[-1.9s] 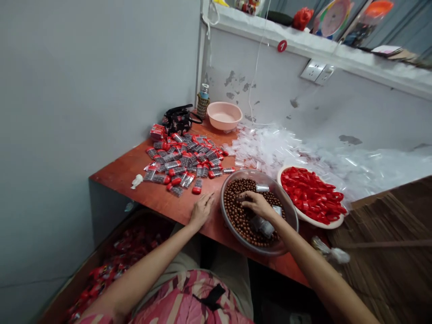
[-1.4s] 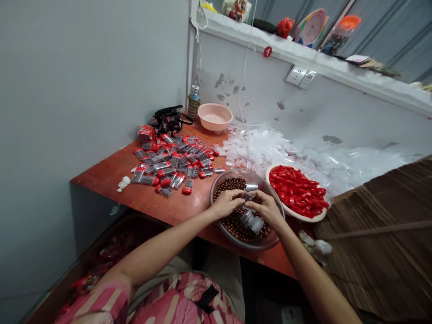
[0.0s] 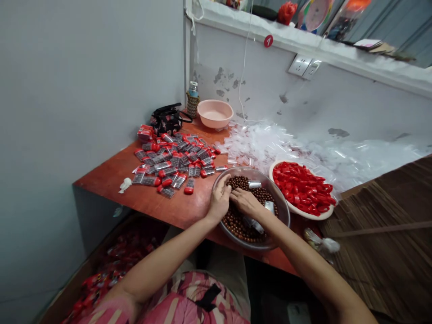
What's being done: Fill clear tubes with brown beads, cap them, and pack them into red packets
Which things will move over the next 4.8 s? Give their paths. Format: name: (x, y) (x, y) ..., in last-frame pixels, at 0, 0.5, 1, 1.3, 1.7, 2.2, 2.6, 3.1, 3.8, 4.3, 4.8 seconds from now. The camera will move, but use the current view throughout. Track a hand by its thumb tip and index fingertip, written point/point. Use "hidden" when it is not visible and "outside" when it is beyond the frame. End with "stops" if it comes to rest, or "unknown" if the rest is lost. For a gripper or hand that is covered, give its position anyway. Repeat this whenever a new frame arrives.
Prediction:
clear plastic tube: (232, 193) (247, 193) (247, 196) (247, 192) (247, 191) (247, 194) (245, 193) (250, 201) (245, 197) stops
red plastic cap: hidden hidden hidden hidden hidden (311, 201) (254, 201) (265, 193) (250, 197) (255, 200) (252, 196)
left hand: (230, 186)/(230, 175) (244, 198)/(248, 189) (243, 198)/(249, 193) (246, 196)/(248, 192) (248, 195)/(248, 191) (248, 197)/(251, 193) (248, 196)/(251, 192) (248, 200)/(253, 195) (247, 200)/(252, 196) (248, 203)/(255, 197) (246, 200)/(252, 193)
right hand: (234, 198)/(231, 198) (250, 198)/(249, 190) (252, 201)/(246, 196) (261, 203)/(259, 185) (309, 204)/(303, 201) (309, 203)/(308, 200) (256, 198)/(253, 192) (264, 200)/(262, 191) (253, 204)/(250, 193) (262, 199)/(255, 194) (253, 194)/(245, 194)

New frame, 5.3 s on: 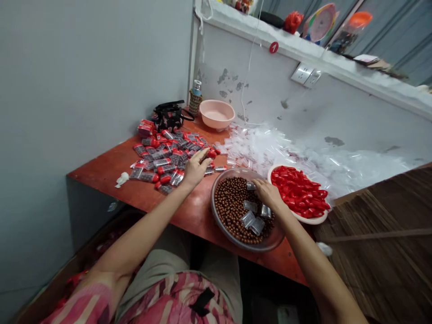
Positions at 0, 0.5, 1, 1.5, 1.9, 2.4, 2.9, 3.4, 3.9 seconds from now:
clear plastic tube: (251, 185) (249, 187) (241, 192) (246, 193) (247, 192) (245, 192) (246, 194) (246, 201) (243, 201)
red plastic cap: hidden hidden hidden hidden hidden (288, 200) (309, 190) (252, 200) (248, 201)
left hand: (211, 161)/(212, 151) (228, 191)/(236, 185) (227, 192)/(234, 180) (247, 196)/(249, 193) (249, 196)/(245, 192) (246, 198)/(248, 192) (246, 197)/(249, 193) (247, 203)/(254, 199) (246, 203)/(252, 201)
right hand: (257, 188)/(252, 181) (250, 189)/(245, 189) (240, 197)/(238, 193) (249, 200)/(250, 193) (306, 195)/(303, 193) (286, 202)/(284, 198) (302, 190)/(306, 187) (256, 207)/(252, 197) (253, 208)/(249, 199)

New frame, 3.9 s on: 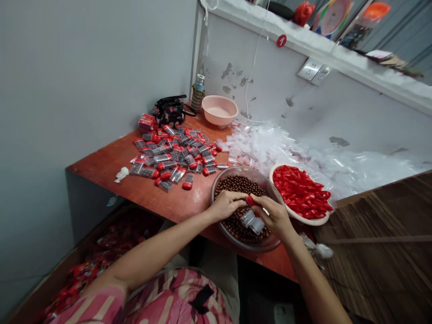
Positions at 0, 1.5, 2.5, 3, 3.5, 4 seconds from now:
clear plastic tube: (244, 201) (218, 154) hidden hidden hidden hidden
clear plastic tube: (251, 206) (251, 206) (246, 196) (237, 196) (244, 193) (244, 197)
red plastic cap: (250, 201) (225, 152) hidden hidden hidden hidden
left hand: (247, 203)/(254, 200) (227, 161)/(228, 149) (244, 194)/(246, 192) (231, 184)/(236, 178) (241, 195)/(246, 193) (241, 197)/(247, 194)
right hand: (255, 208)/(250, 199) (257, 198)/(255, 190) (250, 201)/(246, 194) (236, 203)/(231, 200) (244, 203)/(245, 193) (249, 204)/(249, 201)

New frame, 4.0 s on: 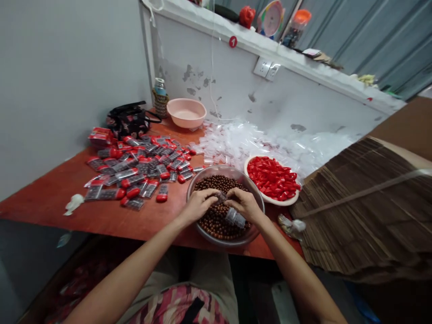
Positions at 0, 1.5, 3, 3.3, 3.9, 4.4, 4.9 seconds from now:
clear plastic tube: (221, 196) (218, 195) (214, 197) (214, 200) (192, 169) hidden hidden
clear plastic tube: (242, 203) (242, 203) (242, 203) (242, 203) (242, 203) (242, 198) (214, 201)
red plastic cap: hidden (230, 189) (227, 196) (221, 198) (202, 165) hidden hidden
left hand: (216, 198)/(222, 193) (216, 198)/(222, 192) (216, 199)/(222, 192) (216, 201)/(223, 194) (195, 173)/(198, 163) (209, 192)/(215, 183) (201, 191)/(210, 181)
right hand: (226, 202)/(225, 199) (230, 195)/(234, 188) (236, 194)/(232, 189) (223, 197)/(213, 197) (239, 195)/(232, 185) (244, 198)/(243, 199) (215, 205)/(212, 203)

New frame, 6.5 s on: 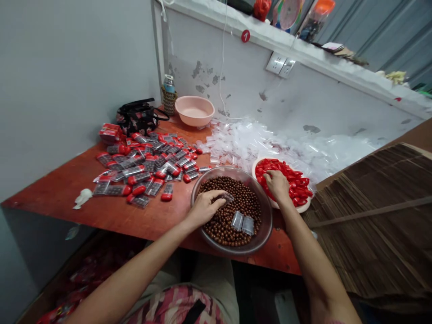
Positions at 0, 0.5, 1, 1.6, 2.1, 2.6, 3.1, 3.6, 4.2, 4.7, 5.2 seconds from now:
clear plastic tube: (238, 221) (238, 221) (238, 221) (238, 221) (238, 221) (238, 221) (238, 221) (238, 221) (238, 221) (238, 225) (234, 202)
red plastic cap: (266, 176) (276, 178) (230, 195) (239, 194) (236, 205) (232, 201) (229, 198) (235, 203) (229, 196) hidden hidden
left hand: (224, 199)/(229, 194) (224, 200)/(230, 194) (222, 198)/(228, 192) (223, 200)/(229, 195) (224, 202)/(231, 198) (227, 206)/(233, 201) (223, 201)/(229, 195) (226, 205)/(232, 199) (223, 199)/(228, 192) (209, 179)/(211, 169) (216, 191)/(221, 185)
right hand: (264, 175)/(263, 174) (272, 171)/(275, 170) (234, 202)/(232, 193) (237, 202)/(239, 190) (237, 203)/(234, 195) (235, 207)/(230, 198) (234, 206)/(233, 192) (239, 202)/(234, 197) (237, 195)/(225, 196) (247, 223)/(234, 217) (235, 206)/(230, 209)

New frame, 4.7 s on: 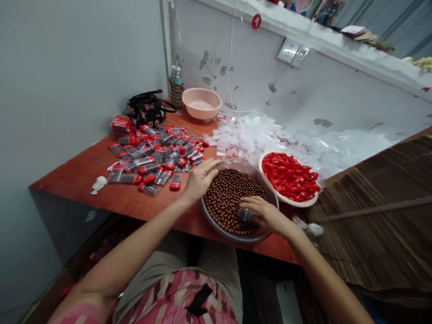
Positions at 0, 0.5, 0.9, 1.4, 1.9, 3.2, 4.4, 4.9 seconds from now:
clear plastic tube: (244, 214) (240, 193) (227, 200) (238, 192) (237, 191) (237, 187) (237, 191) (236, 192)
red plastic cap: hidden hidden hidden hidden hidden (291, 184) (263, 187) (245, 193)
left hand: (216, 169)/(219, 159) (223, 181)/(228, 176) (219, 181)/(226, 175) (238, 194)/(242, 189) (238, 197)/(240, 190) (235, 192)/(239, 186) stops
right hand: (252, 214)/(240, 207) (241, 197)/(236, 200) (230, 202)/(229, 197) (247, 197)/(247, 189) (239, 203)/(234, 202) (290, 184)/(285, 182) (272, 181)/(269, 173) (246, 195)/(245, 182)

